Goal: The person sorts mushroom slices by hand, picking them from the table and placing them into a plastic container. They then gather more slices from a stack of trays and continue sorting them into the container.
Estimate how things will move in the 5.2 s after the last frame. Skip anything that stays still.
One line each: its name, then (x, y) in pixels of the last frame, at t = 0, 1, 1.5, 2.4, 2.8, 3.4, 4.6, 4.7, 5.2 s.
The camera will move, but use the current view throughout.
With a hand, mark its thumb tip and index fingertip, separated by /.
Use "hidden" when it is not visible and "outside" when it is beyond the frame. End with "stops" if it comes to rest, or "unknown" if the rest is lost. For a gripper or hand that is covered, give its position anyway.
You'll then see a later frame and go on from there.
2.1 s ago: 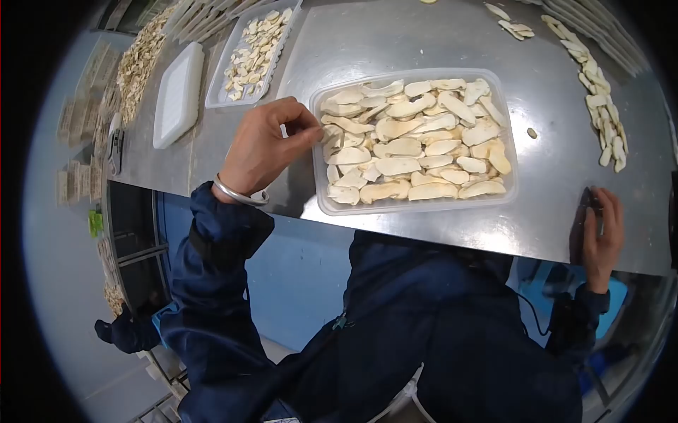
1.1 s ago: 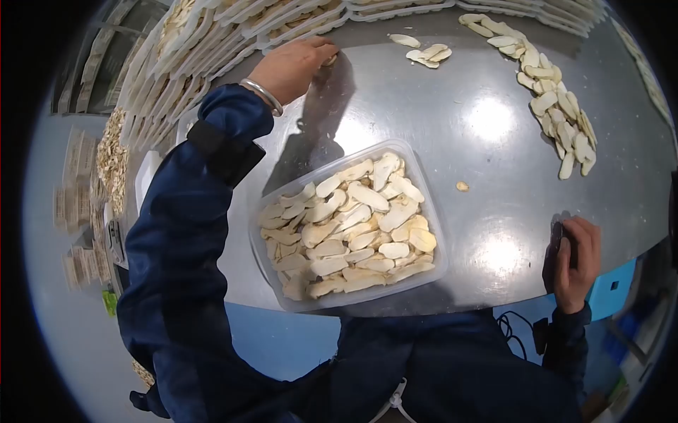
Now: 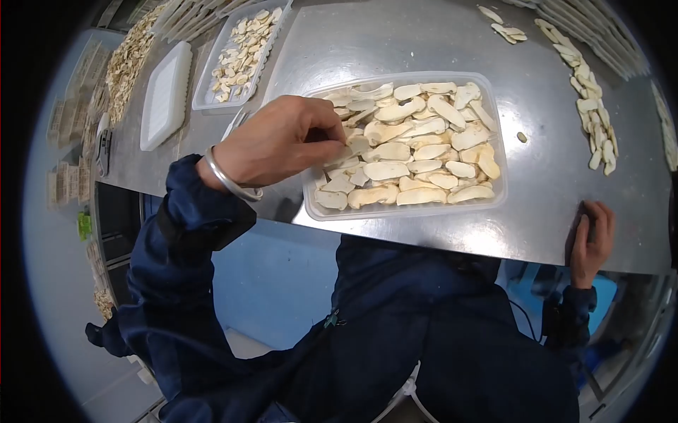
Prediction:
white oval mushroom slice: (490, 14) (490, 14) (495, 18) (328, 163) (356, 182) (368, 180) hidden hidden (359, 182)
wide pale mushroom slice: hidden hidden hidden hidden hidden hidden (509, 36) (506, 35) (447, 52)
left hand: (335, 150)/(331, 146) outside (487, 10)/(495, 9) (318, 155)/(333, 151) (347, 179)/(353, 169) (353, 181)/(355, 171) (506, 31)/(493, 21) (504, 30)/(494, 22) (433, 42)/(428, 43)

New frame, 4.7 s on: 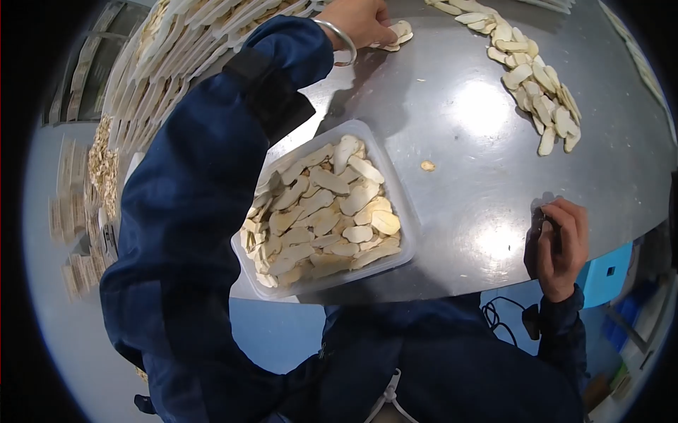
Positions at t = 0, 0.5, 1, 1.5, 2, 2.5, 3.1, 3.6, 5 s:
wide pale mushroom slice: (392, 40) (294, 129) (222, 192) (214, 203) (278, 184) (276, 184) hidden hidden hidden
long white mushroom slice: hidden (374, 47) (374, 47) (374, 47) (374, 47) (374, 47) (379, 44) (302, 75) (237, 231)
left hand: (386, 37)/(373, 33) (273, 131)/(279, 126) (207, 198)/(211, 190) (200, 205)/(200, 197) (260, 187)/(263, 180) (263, 183)/(262, 178) (365, 44)/(368, 33) (284, 78)/(280, 76) (226, 228)/(225, 234)

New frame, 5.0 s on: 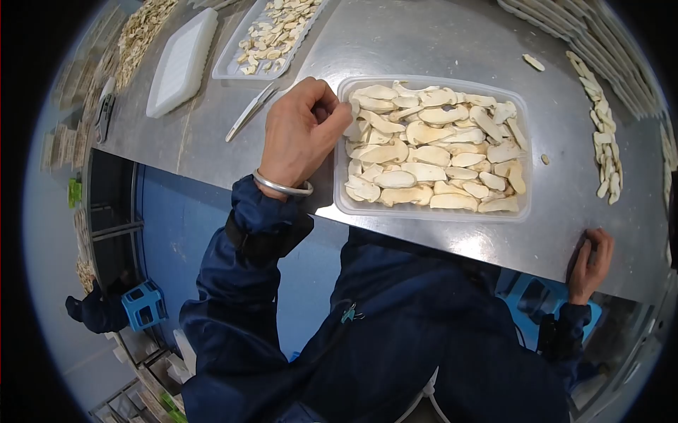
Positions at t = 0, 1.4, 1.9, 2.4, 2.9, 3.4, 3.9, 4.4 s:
left hand: (343, 108)/(329, 114) (363, 129)/(353, 119) (321, 122)/(321, 119) (336, 142)/(332, 135) (339, 140)/(338, 131) (330, 159)/(326, 155) (336, 171)/(332, 161) (350, 167)/(347, 155)

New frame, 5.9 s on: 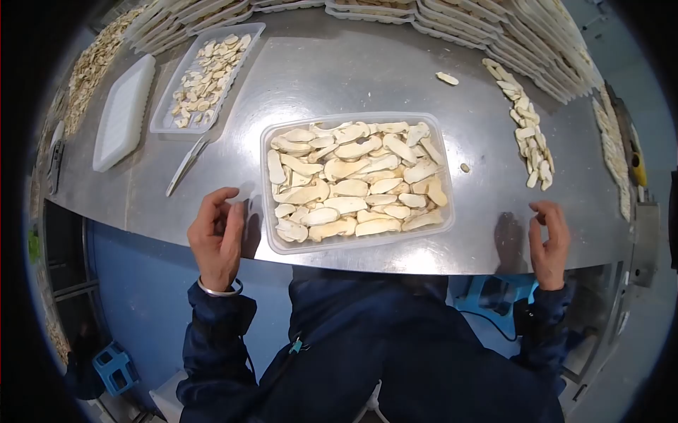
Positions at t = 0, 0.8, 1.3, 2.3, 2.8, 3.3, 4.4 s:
small oblong mushroom slice: (447, 78) (443, 75) (460, 141) (374, 208) stops
left hand: (237, 204)/(234, 192) (229, 203)/(227, 197) (229, 197)/(228, 193) (228, 197)/(227, 191) (245, 214)/(242, 180) (404, 296)/(409, 215) (408, 300)/(413, 223)
right hand: (537, 221)/(535, 206) (451, 77)/(456, 72) (475, 140)/(471, 134) (389, 196)/(390, 191) (476, 199)/(469, 187) (460, 221)/(452, 207) (444, 228)/(443, 218)

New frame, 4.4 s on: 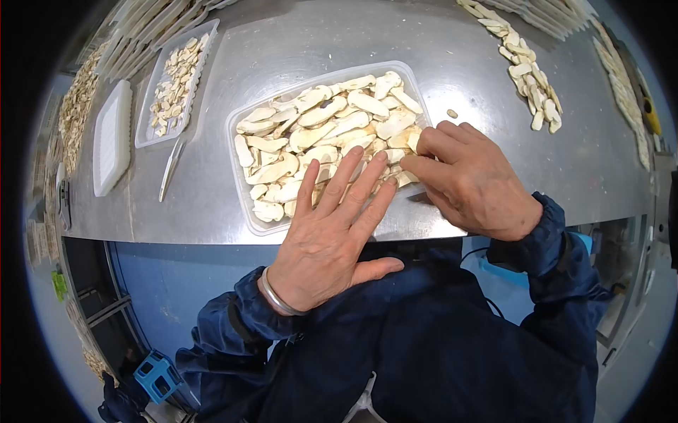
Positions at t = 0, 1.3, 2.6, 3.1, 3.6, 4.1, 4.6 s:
clear plastic container of large mushroom slices: (329, 145) (332, 147) (282, 116) (279, 110) stops
loose pile of mushroom slices: (522, 63) (522, 63) (522, 63) (508, 92) (492, 96) (514, 93) (514, 93)
left hand: (396, 272)/(389, 184) (230, 208)/(214, 176) (192, 169)/(185, 136) (188, 163)/(178, 140) (176, 199)/(157, 165) (413, 155)/(417, 116) (488, 100)/(488, 77)
right hand: (429, 186)/(424, 173) (504, 121)/(486, 104) (569, 87)/(561, 60) (555, 71)/(535, 39) (510, 27)/(491, 8) (560, 74)/(545, 60) (526, 152)/(538, 145)

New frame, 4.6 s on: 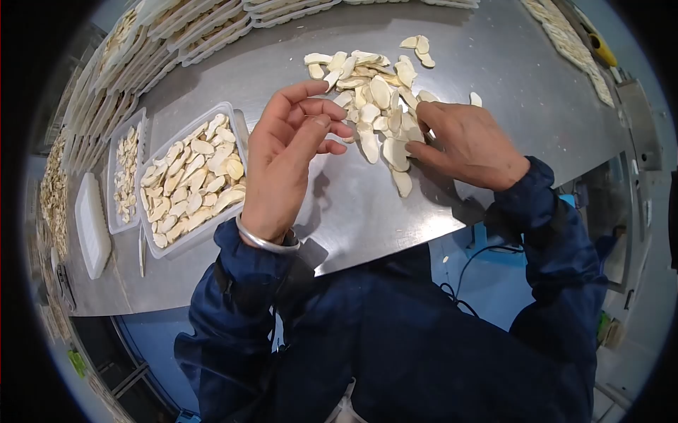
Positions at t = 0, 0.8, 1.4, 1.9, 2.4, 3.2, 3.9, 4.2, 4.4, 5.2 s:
small bunch of mushroom slices: hidden (332, 168) (319, 158) (306, 150) (321, 157) (314, 152) (315, 153) (304, 142) (306, 148) (308, 135)
left hand: (322, 116)/(327, 90) (337, 134)/(365, 131) (317, 123)/(348, 117) (300, 121)/(318, 118) (317, 122)/(340, 121) (294, 117)/(335, 122) (307, 123)/(330, 119) (284, 106)/(312, 102) (291, 113)/(315, 109) (288, 108)/(320, 102)
right hand: (420, 141)/(434, 128) (423, 139)/(422, 122) (380, 118)/(384, 116) (375, 147)/(391, 137) (381, 60)/(377, 58) (365, 37)/(368, 33) (369, 66)/(386, 66) (350, 62)/(363, 71) (347, 48)/(366, 44) (392, 20)/(395, 18)

